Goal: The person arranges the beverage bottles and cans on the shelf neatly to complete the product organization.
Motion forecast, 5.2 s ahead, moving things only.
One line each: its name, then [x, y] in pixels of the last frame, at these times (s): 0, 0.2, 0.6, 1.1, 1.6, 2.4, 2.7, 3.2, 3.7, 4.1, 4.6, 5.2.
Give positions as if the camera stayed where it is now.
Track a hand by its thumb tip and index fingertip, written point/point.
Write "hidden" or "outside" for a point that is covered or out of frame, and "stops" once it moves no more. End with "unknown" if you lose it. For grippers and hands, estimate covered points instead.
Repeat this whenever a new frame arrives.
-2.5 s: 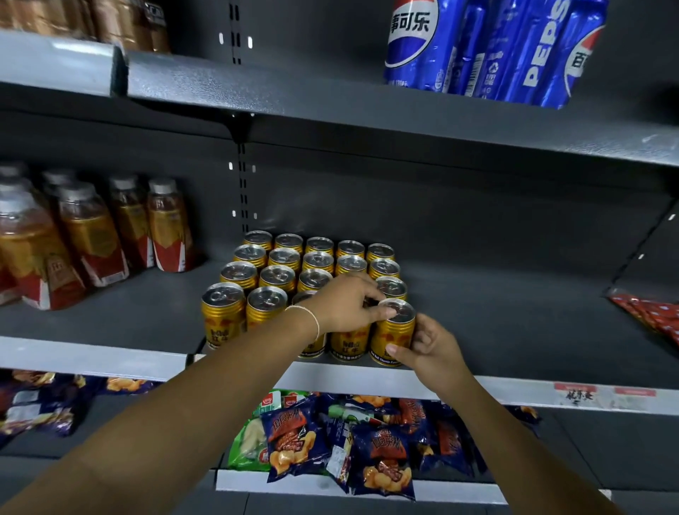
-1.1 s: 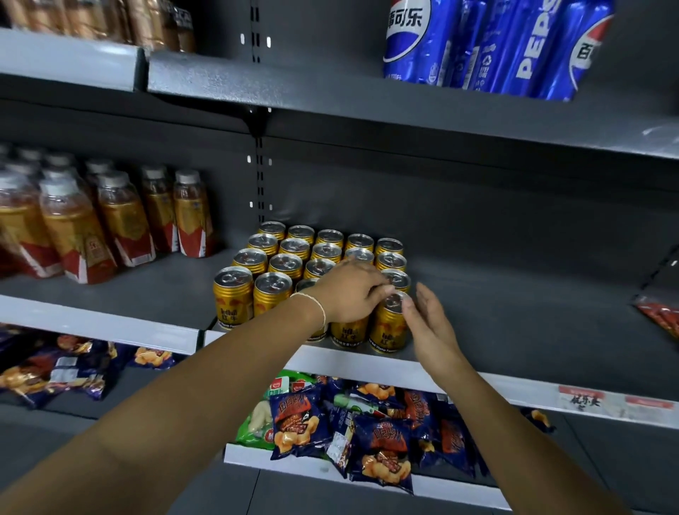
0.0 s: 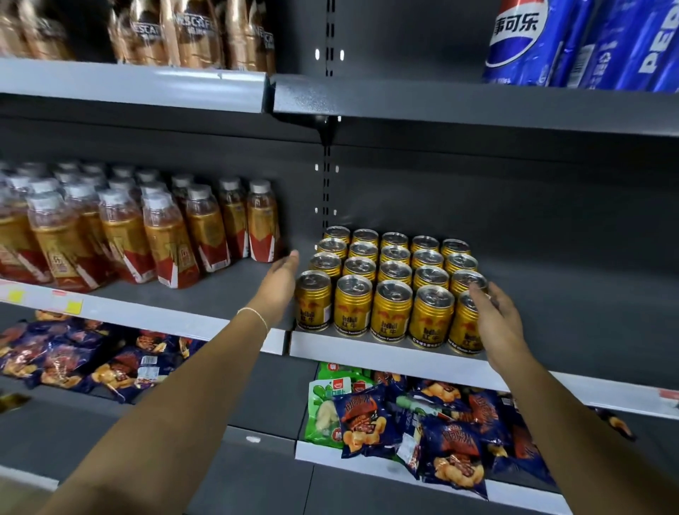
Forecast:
left hand: [295, 249]/[293, 261] [308, 259]/[316, 269] [301, 253]/[320, 272] [351, 315]/[296, 259] [312, 263]/[296, 257] [310, 228]/[330, 246] [318, 223]/[334, 238] [322, 223]/[339, 242] [378, 297]/[332, 248] [379, 305]/[335, 259] [371, 297]/[335, 255] [272, 257]/[270, 234]
right hand: [473, 282]/[485, 278] [475, 284]/[486, 279] [476, 285]/[484, 279] [435, 330]/[493, 273] [480, 283]/[497, 277] [492, 251]/[475, 263] [478, 241]/[450, 252] [473, 240]/[449, 257] [416, 309]/[444, 270] [408, 319]/[441, 285] [414, 301]/[443, 270] [321, 257]/[347, 230]

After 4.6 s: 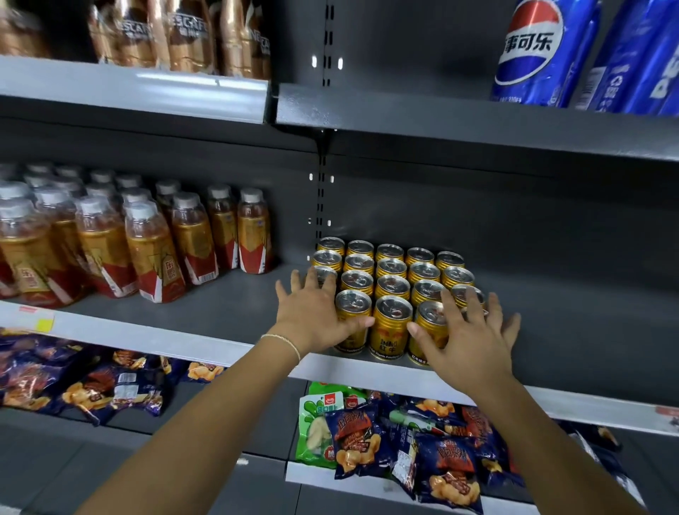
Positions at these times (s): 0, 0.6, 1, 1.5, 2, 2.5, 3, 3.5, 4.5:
amber energy drink bottle: [254, 231] [254, 231] [254, 231] [254, 233] [266, 235] [274, 239] [277, 250] [290, 248] [299, 237]
left hand: [372, 316]/[332, 270] [267, 272]/[265, 248] [204, 273]/[205, 237] [205, 262]/[206, 228] [216, 276]/[229, 251] [223, 275]/[232, 262] [247, 276]/[262, 267] [237, 268]/[247, 253] [235, 275]/[249, 256]
right hand: [417, 320]/[443, 287] [321, 274]/[347, 245] [241, 264]/[267, 233] [238, 247]/[252, 227] [239, 225]/[253, 229] [238, 227]/[267, 225] [242, 230]/[265, 236] [257, 266]/[285, 261] [273, 257]/[296, 255]

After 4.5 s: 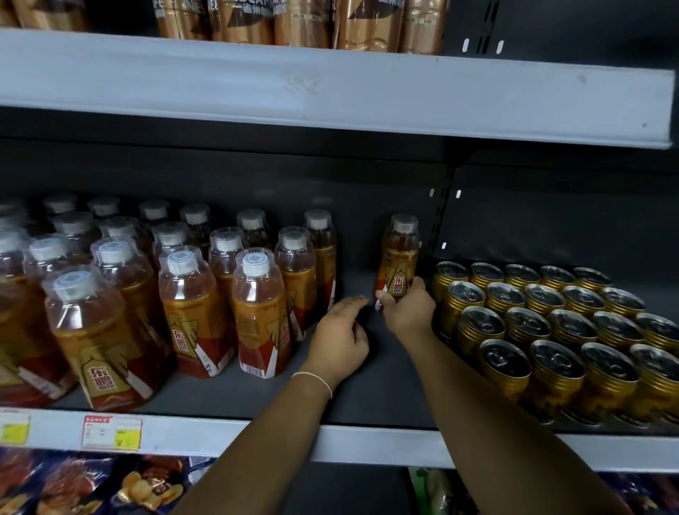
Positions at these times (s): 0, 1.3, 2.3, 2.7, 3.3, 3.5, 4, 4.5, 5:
amber energy drink bottle: [398, 262] [400, 233] stops
amber energy drink bottle: [261, 315] [290, 325] [400, 291] [399, 288] [402, 256] stops
amber energy drink bottle: [298, 280] [298, 280] [298, 280] [298, 280] [298, 280] [298, 280] [302, 291] [357, 318] [409, 319]
left hand: [353, 325]/[364, 298] [247, 319]/[269, 331] [353, 288]/[382, 303] [347, 297]/[367, 301] [299, 284]/[307, 269] [261, 279]/[269, 258] [272, 311]/[269, 280] [352, 364]/[344, 312] [396, 365]/[388, 322]
right hand: [379, 293]/[404, 286] [264, 350]/[299, 324] [377, 320]/[414, 298] [375, 313]/[412, 295] [375, 296]/[402, 274] [305, 308]/[326, 277] [295, 324]/[315, 285] [352, 358]/[370, 306] [401, 348]/[408, 328]

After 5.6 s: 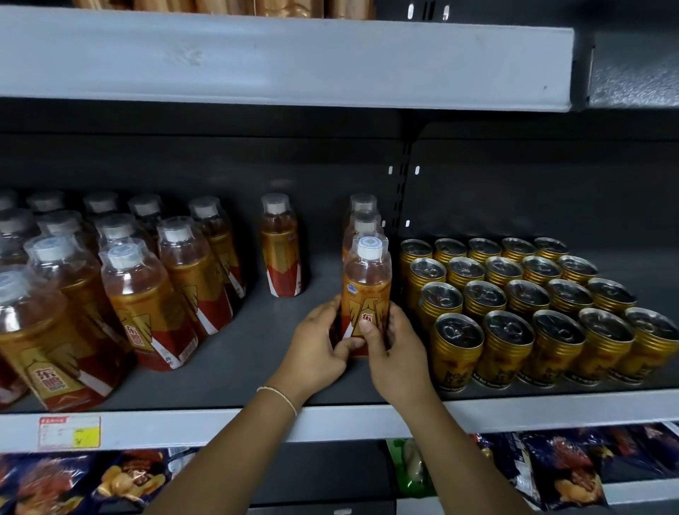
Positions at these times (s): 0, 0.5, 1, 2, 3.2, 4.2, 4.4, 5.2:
amber energy drink bottle: [366, 294] [365, 275] stops
amber energy drink bottle: [281, 245] [281, 245] [282, 246] [298, 333] [372, 332] [376, 332] stops
left hand: [360, 337]/[347, 294] [272, 306]/[270, 275] [238, 322]/[239, 295] [299, 387]/[299, 338] [340, 376]/[354, 335] [339, 259]/[377, 264] [343, 261]/[375, 267] [343, 270]/[378, 277]
right hand: [362, 319]/[374, 298] [296, 299]/[299, 271] [260, 248]/[297, 238] [305, 350]/[302, 324] [359, 367]/[390, 321] [351, 378]/[402, 324] [352, 377]/[401, 325] [352, 378]/[395, 328]

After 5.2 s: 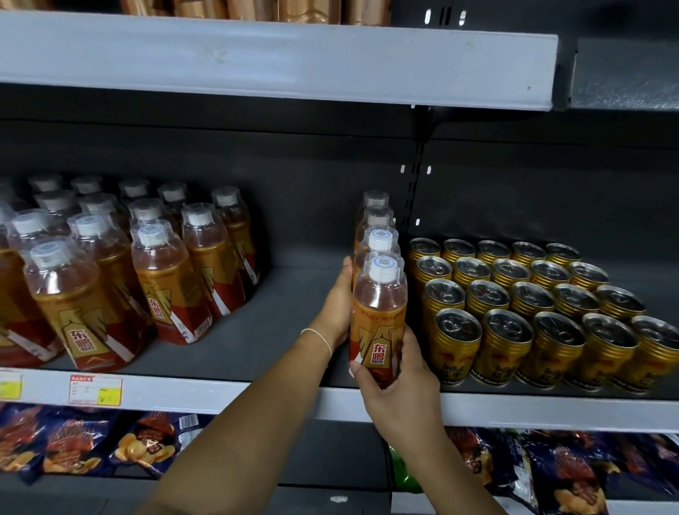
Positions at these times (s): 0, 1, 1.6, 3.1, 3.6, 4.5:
amber energy drink bottle: [171, 285] [171, 285] [176, 272] [301, 240] [301, 237] [290, 202]
left hand: [351, 263]/[384, 271] [235, 250]/[246, 239] [119, 289]/[137, 250] [261, 307]/[269, 285] [256, 304]/[261, 279] [198, 314]/[200, 280]
right hand: [351, 363]/[396, 319] [255, 322]/[267, 283] [176, 306]/[191, 288] [284, 255]/[309, 257] [286, 252]/[312, 252] [212, 284]/[229, 252]

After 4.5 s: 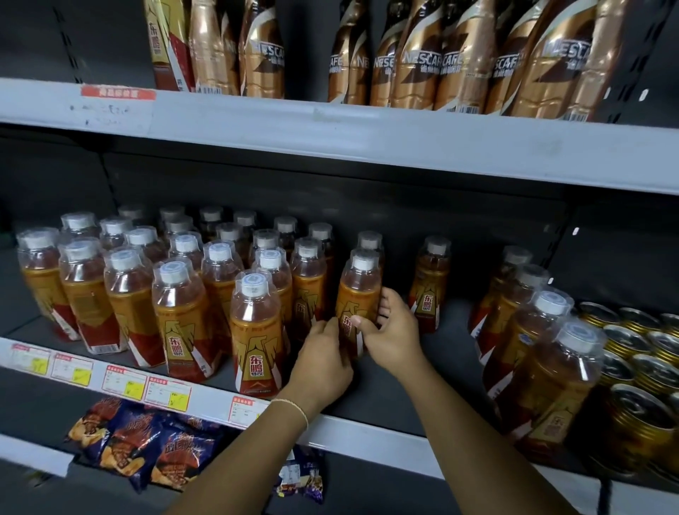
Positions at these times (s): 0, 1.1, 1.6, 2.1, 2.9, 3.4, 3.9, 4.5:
amber energy drink bottle: [358, 303] [434, 307] [434, 303] [430, 304] [435, 280] stops
amber energy drink bottle: [370, 248] [370, 248] [370, 248] [370, 248] [361, 280] [384, 323] [424, 335] [437, 331]
left hand: [342, 350]/[340, 317] [421, 345]/[408, 306] [419, 340]/[405, 310] [397, 330]/[391, 316] [351, 340]/[346, 297] [385, 361]/[372, 324] [419, 373]/[404, 338] [429, 373]/[411, 329]
right hand: [352, 321]/[367, 292] [428, 328]/[438, 317] [427, 323]/[438, 316] [425, 323]/[441, 318] [357, 266]/[379, 251] [377, 312]/[386, 285] [421, 350]/[430, 322] [436, 359]/[447, 331]

